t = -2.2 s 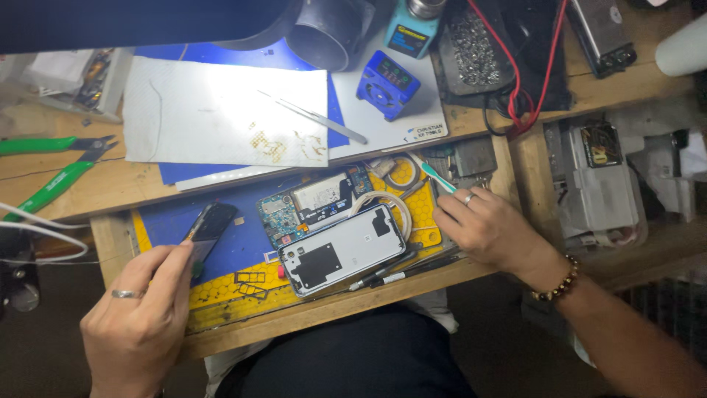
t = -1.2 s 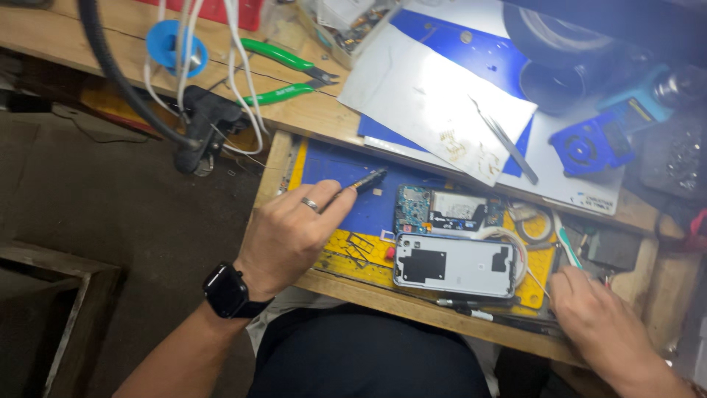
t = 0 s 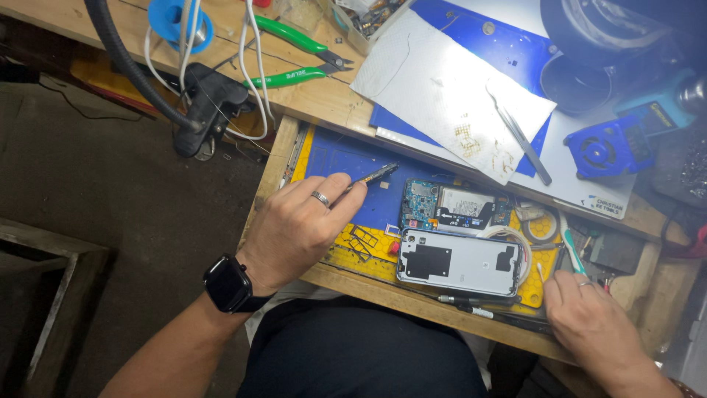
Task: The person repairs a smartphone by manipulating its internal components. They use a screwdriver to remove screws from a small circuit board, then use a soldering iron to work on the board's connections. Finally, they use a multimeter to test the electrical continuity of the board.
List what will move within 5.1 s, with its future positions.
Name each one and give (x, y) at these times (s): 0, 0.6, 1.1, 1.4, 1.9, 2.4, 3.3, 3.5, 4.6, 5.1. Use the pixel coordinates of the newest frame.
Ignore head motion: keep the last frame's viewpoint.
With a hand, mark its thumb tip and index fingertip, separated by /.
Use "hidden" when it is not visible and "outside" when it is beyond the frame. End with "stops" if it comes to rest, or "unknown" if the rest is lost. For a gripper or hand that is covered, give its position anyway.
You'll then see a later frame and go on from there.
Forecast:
right hand: (566, 304)/(560, 296) (555, 296)/(566, 288) (557, 295)/(563, 285) (563, 297)/(558, 284) (573, 268)/(582, 264) (508, 212)/(513, 199) (428, 187)/(425, 180) (430, 188)/(425, 182) (422, 193)/(420, 188) (431, 193)/(417, 181)

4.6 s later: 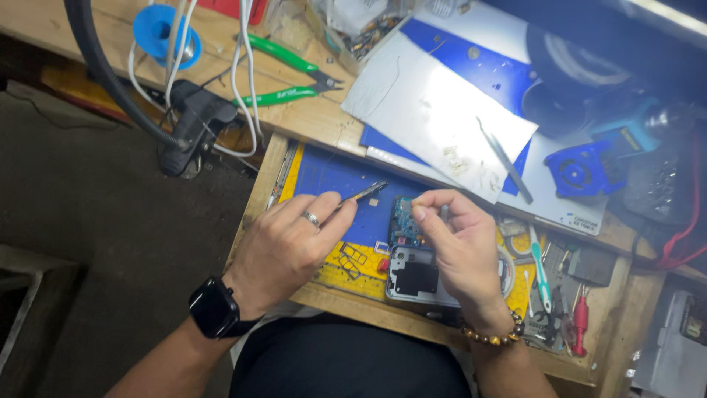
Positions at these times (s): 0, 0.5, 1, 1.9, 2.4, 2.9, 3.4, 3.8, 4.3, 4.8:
left hand: (333, 226)/(349, 201) (333, 225)/(346, 201) (332, 225)/(345, 200) (355, 231)/(350, 204) (341, 227)/(347, 202) stops
right hand: (416, 209)/(414, 204) (425, 210)/(411, 197) (400, 224)/(397, 204) (372, 220)/(373, 207) (374, 217)/(372, 208) (376, 217)/(377, 211) (375, 217)/(376, 214) (371, 218)/(376, 212) (373, 216)/(378, 215) (377, 216)/(373, 216)

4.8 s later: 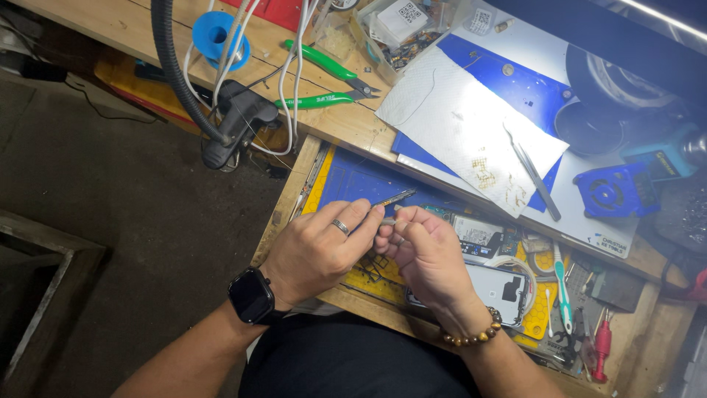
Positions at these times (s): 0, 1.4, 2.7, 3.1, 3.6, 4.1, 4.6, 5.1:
dark smartphone part: (387, 202) (382, 203) (387, 203) (388, 204) (388, 206) (391, 212) (399, 203) (402, 200)
thin flat metal stick: (386, 222) (381, 221) (382, 223) (402, 232) (579, 295) hidden hidden hidden
left hand: (366, 232)/(376, 209) (361, 231)/(371, 208) (368, 230)/(375, 207) (363, 231)/(377, 207) (360, 235)/(377, 208) (353, 239)/(379, 210) (362, 226)/(390, 206) (366, 221)/(391, 203)
right hand: (400, 222)/(396, 222) (439, 162)/(437, 153) (388, 232)/(392, 214) (414, 238)/(415, 226) (627, 320)/(626, 304) (607, 282)/(611, 278) (612, 289)/(616, 275) (589, 287)/(591, 277)

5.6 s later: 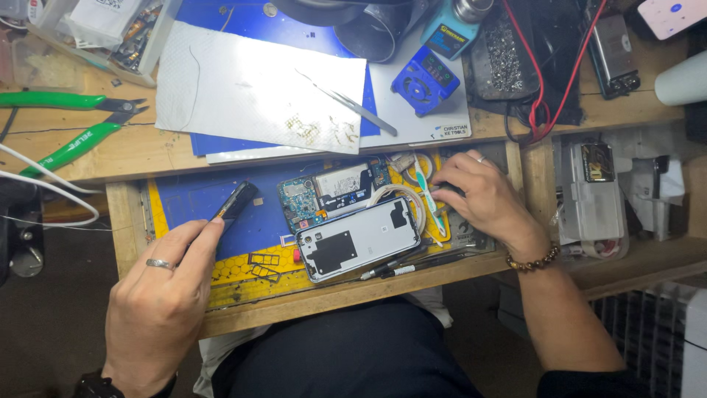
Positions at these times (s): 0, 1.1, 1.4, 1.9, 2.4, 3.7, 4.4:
dark smartphone part: (230, 209) (218, 222) stops
silver precision knife: hidden (400, 178) (366, 161) (302, 127) stops
left hand: (204, 251)/(214, 220) (198, 268)/(203, 232) (205, 270)/(206, 237) (209, 266)/(209, 234) stops
right hand: (433, 195)/(436, 182) (403, 184)/(394, 165) (295, 174)/(270, 160) (277, 153)/(238, 146) (275, 153)/(234, 147) (272, 159)/(230, 149) (270, 161)/(233, 149)

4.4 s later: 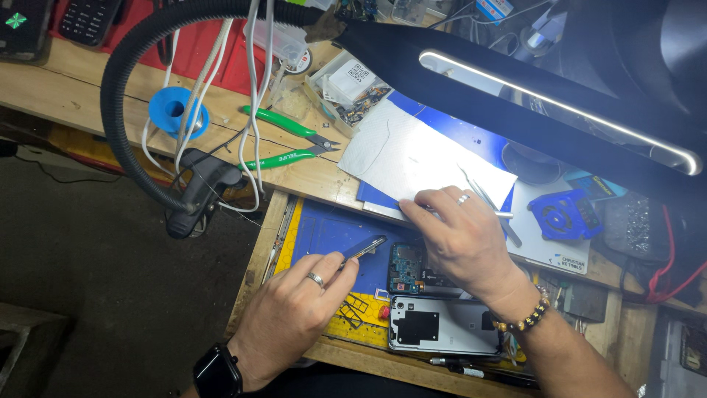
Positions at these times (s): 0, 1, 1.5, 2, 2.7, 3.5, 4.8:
silver precision knife: (464, 211) (464, 217) (451, 218) (449, 224) (454, 225) (460, 227) (466, 223)

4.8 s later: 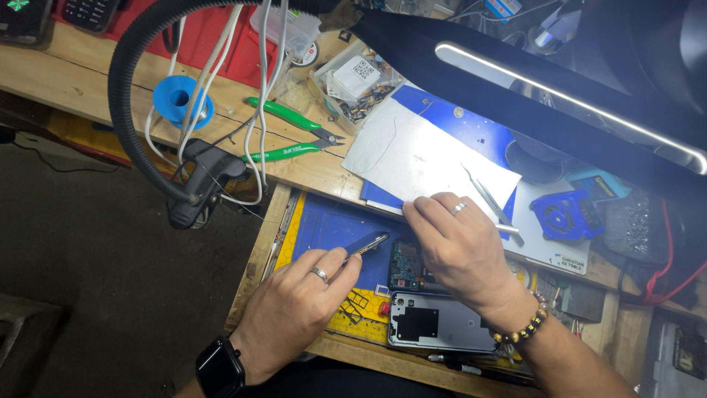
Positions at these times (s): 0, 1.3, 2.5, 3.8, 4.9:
silver precision knife: (470, 220) (467, 226) (471, 266) (461, 222) (461, 219)
right hand: (422, 229)/(409, 205) (418, 221)/(413, 204) (421, 234)/(412, 212) (435, 206)/(432, 196) (400, 209)/(412, 206)

